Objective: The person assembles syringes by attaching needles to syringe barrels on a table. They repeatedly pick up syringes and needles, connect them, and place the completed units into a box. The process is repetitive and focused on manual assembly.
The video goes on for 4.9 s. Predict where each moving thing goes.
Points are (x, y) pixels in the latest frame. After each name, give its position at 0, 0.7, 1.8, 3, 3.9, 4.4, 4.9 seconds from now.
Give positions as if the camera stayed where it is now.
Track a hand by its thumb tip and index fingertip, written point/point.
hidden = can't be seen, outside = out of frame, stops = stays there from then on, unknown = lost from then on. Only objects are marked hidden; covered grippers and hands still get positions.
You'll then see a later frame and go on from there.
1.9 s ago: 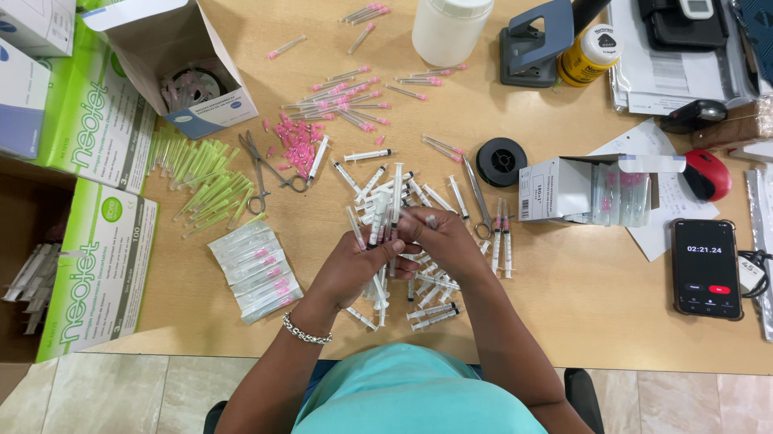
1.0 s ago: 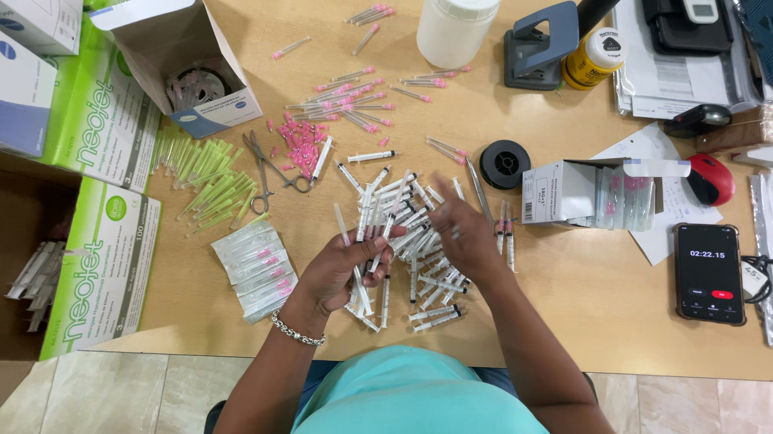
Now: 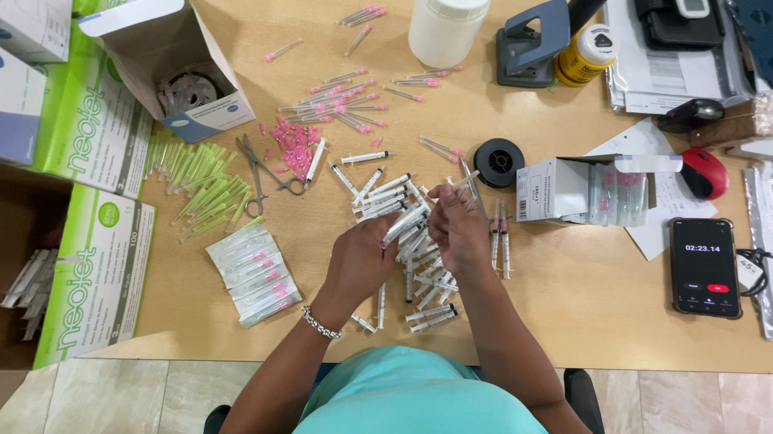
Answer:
bunch of clear syringes: (396, 229) (363, 236) (380, 229) (380, 237) (383, 238) (379, 244) (381, 214)
bunch of capped pink needles: (461, 187) (431, 205) (422, 222) (462, 184) (429, 208) (429, 217) (444, 194)
left hand: (398, 232)/(400, 214) (387, 227)/(403, 221) (401, 254)/(379, 203) (400, 243)/(406, 240) (394, 246)/(399, 234) (395, 234)/(401, 244) (385, 226)/(370, 229)
right hand: (446, 182)/(430, 196) (432, 203)/(413, 198) (386, 226)/(387, 231) (447, 175)/(431, 193) (409, 207)/(404, 216) (407, 228)/(401, 228) (431, 196)/(426, 215)

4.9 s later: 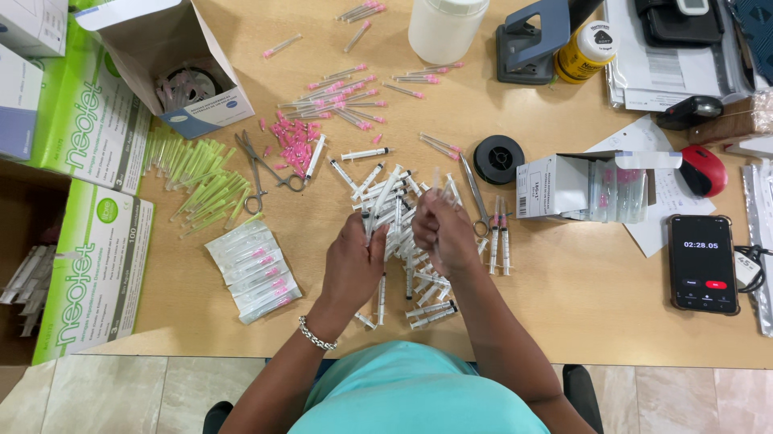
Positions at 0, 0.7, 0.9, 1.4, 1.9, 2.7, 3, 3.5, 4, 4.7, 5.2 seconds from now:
bunch of clear syringes: (379, 211) (374, 217) (378, 224) (385, 231) (385, 217) (386, 214) (397, 230) (372, 244) (375, 247) (384, 244) (381, 255)
bunch of capped pink needles: (442, 190) (422, 213) (410, 218) (458, 198) (437, 203) (453, 194) (449, 206) (439, 209) (430, 212) stops
left hand: (383, 223)/(368, 226) (382, 228)/(359, 217) (394, 241)/(365, 217) (393, 233)/(395, 243) (395, 233)/(395, 252) (380, 221)/(380, 210) (405, 243)/(412, 235) (376, 220)/(386, 227) (386, 227)/(388, 241) (399, 233)/(403, 250) (387, 240)/(400, 258)
right hand: (430, 192)/(424, 212) (403, 211)/(398, 202) (388, 218)/(384, 213) (437, 189)/(423, 198) (414, 205)/(405, 209) (437, 193)/(419, 185) (425, 209)/(407, 202) (385, 255)/(373, 244) (414, 218)/(400, 213) (415, 221)/(405, 222) (409, 227)/(395, 224)

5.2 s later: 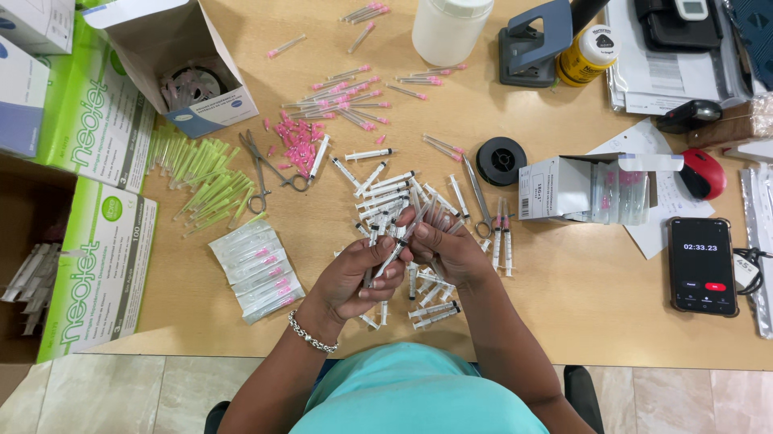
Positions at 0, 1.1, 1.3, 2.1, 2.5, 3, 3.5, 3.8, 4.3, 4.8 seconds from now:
bunch of clear syringes: (386, 253) (395, 214) (408, 211) hidden hidden hidden hidden hidden hidden hidden
bunch of capped pink needles: (436, 215) (498, 196) (501, 195) (421, 237) (335, 238) (196, 92) (215, 108) (239, 143) (281, 193) (344, 215)
left hand: (393, 238)/(406, 256) (404, 221)/(397, 212) (415, 217)/(405, 204) (416, 226)/(382, 179) (308, 233)/(316, 217) (189, 294)/(195, 282) (185, 233)/(184, 224) (160, 148)/(178, 129) (254, 180)/(261, 152) (313, 196)/(316, 183)
right hand: (415, 225)/(401, 222) (479, 193)/(469, 192) (483, 192)/(473, 195) (393, 232)/(401, 247) (309, 248)/(328, 266) (171, 75)/(165, 86) (186, 119)/(171, 102) (219, 171)/(201, 158) (270, 229)/(257, 218) (340, 229)/(326, 226)

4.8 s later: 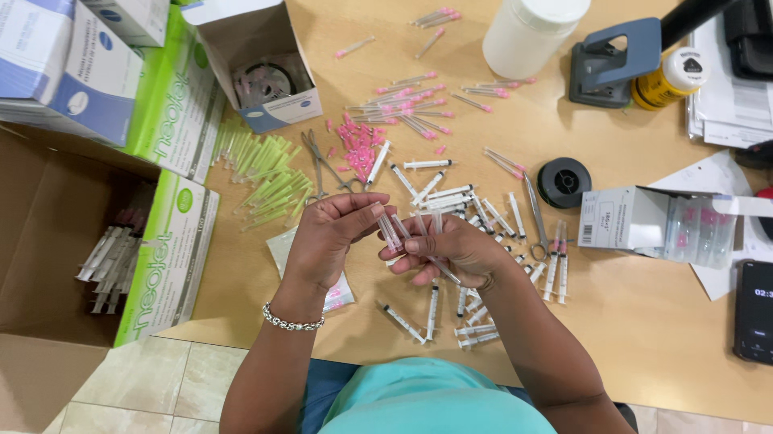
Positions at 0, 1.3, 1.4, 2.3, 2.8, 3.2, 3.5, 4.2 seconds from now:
bunch of capped pink needles: (411, 231) (579, 253) (580, 252) (572, 243) (560, 243) (555, 245) stops
left hand: (384, 211)/(385, 196) (504, 241)/(490, 227) (493, 233)/(489, 223) (551, 262)/(546, 247) (539, 263)/(529, 250) (535, 261)/(526, 247) (532, 261)/(523, 243) (523, 259)/(519, 230)
right hand: (406, 245)/(389, 240) (558, 244)/(562, 254) (562, 244)/(564, 251) (545, 238)/(552, 250) (540, 240)/(534, 241) (530, 242)/(527, 240) (527, 241)/(525, 241) (525, 242)/(522, 243)

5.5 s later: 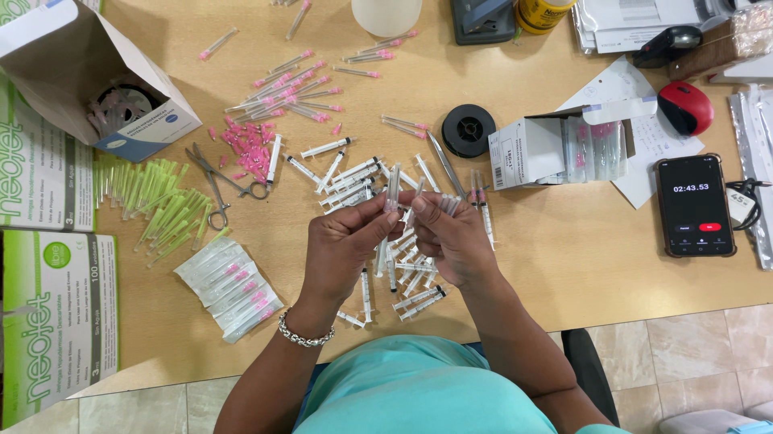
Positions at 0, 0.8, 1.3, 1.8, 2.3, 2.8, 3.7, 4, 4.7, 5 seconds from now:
bunch of capped pink needles: (429, 203) (429, 196) (461, 174) (446, 182) (433, 188) (409, 183) (382, 175) (380, 176) (359, 182) (279, 197)
single capped pink needle: hidden hidden hidden hidden (116, 93) (247, 150) (351, 175) (350, 175) hidden hidden
left hand: (400, 214)/(393, 190) (402, 221)/(396, 199) (389, 205)/(381, 181) (128, 96)/(124, 91) (116, 122)/(119, 124) (255, 182)/(257, 167) (348, 203)/(350, 189) (348, 206)/(350, 192) (332, 208)/(325, 187) (257, 237)/(213, 197)
right hand: (413, 199)/(402, 201) (405, 194)/(407, 199) (443, 168)/(447, 179) (427, 186)/(423, 188) (415, 188)/(408, 192) (385, 188)/(390, 199) (357, 177)/(357, 179) (354, 180)/(355, 184) (338, 187)/(337, 186) (258, 193)/(264, 222)

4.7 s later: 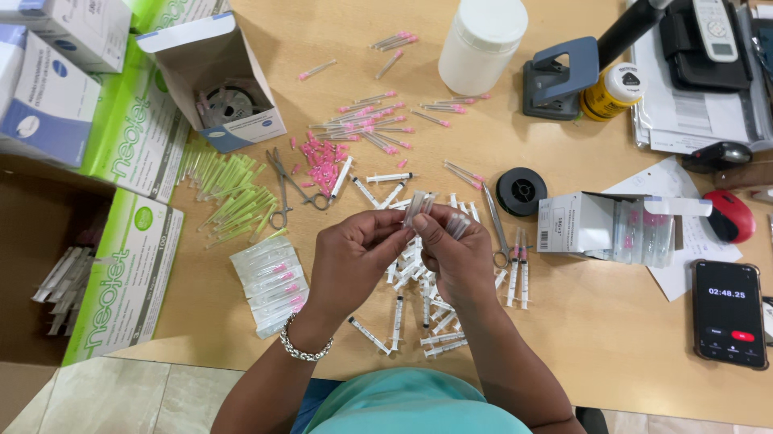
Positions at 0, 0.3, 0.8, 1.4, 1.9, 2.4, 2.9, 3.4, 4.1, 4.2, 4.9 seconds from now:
bunch of capped pink needles: (437, 215) (365, 210) (332, 151) (269, 162) (208, 23) (229, 78) (213, 71) (204, 69) (226, 105) stops
bunch of syringes with capped needles: hidden hidden hidden hidden hidden hidden (67, 269) (82, 270) (187, 269) (217, 267) (406, 265)
left hand: (413, 231)/(407, 212) (336, 243)/(304, 198) (309, 264)/(310, 258) (239, 255)/(218, 234) (61, 329)/(55, 318) (70, 298)/(63, 255) (97, 289)/(115, 273) (70, 303)/(94, 283) (163, 289)/(168, 273) (193, 280)/(191, 260) (411, 272)/(425, 271)
right hand: (415, 215)/(411, 214) (343, 204)/(339, 231) (304, 147)/(309, 177) (231, 168)/(249, 181) (177, 28)/(216, 3) (229, 90)/(220, 77) (217, 83)/(204, 70) (200, 82)/(199, 63) (196, 279)/(185, 249) (235, 279)/(240, 258) (400, 301)/(393, 302)

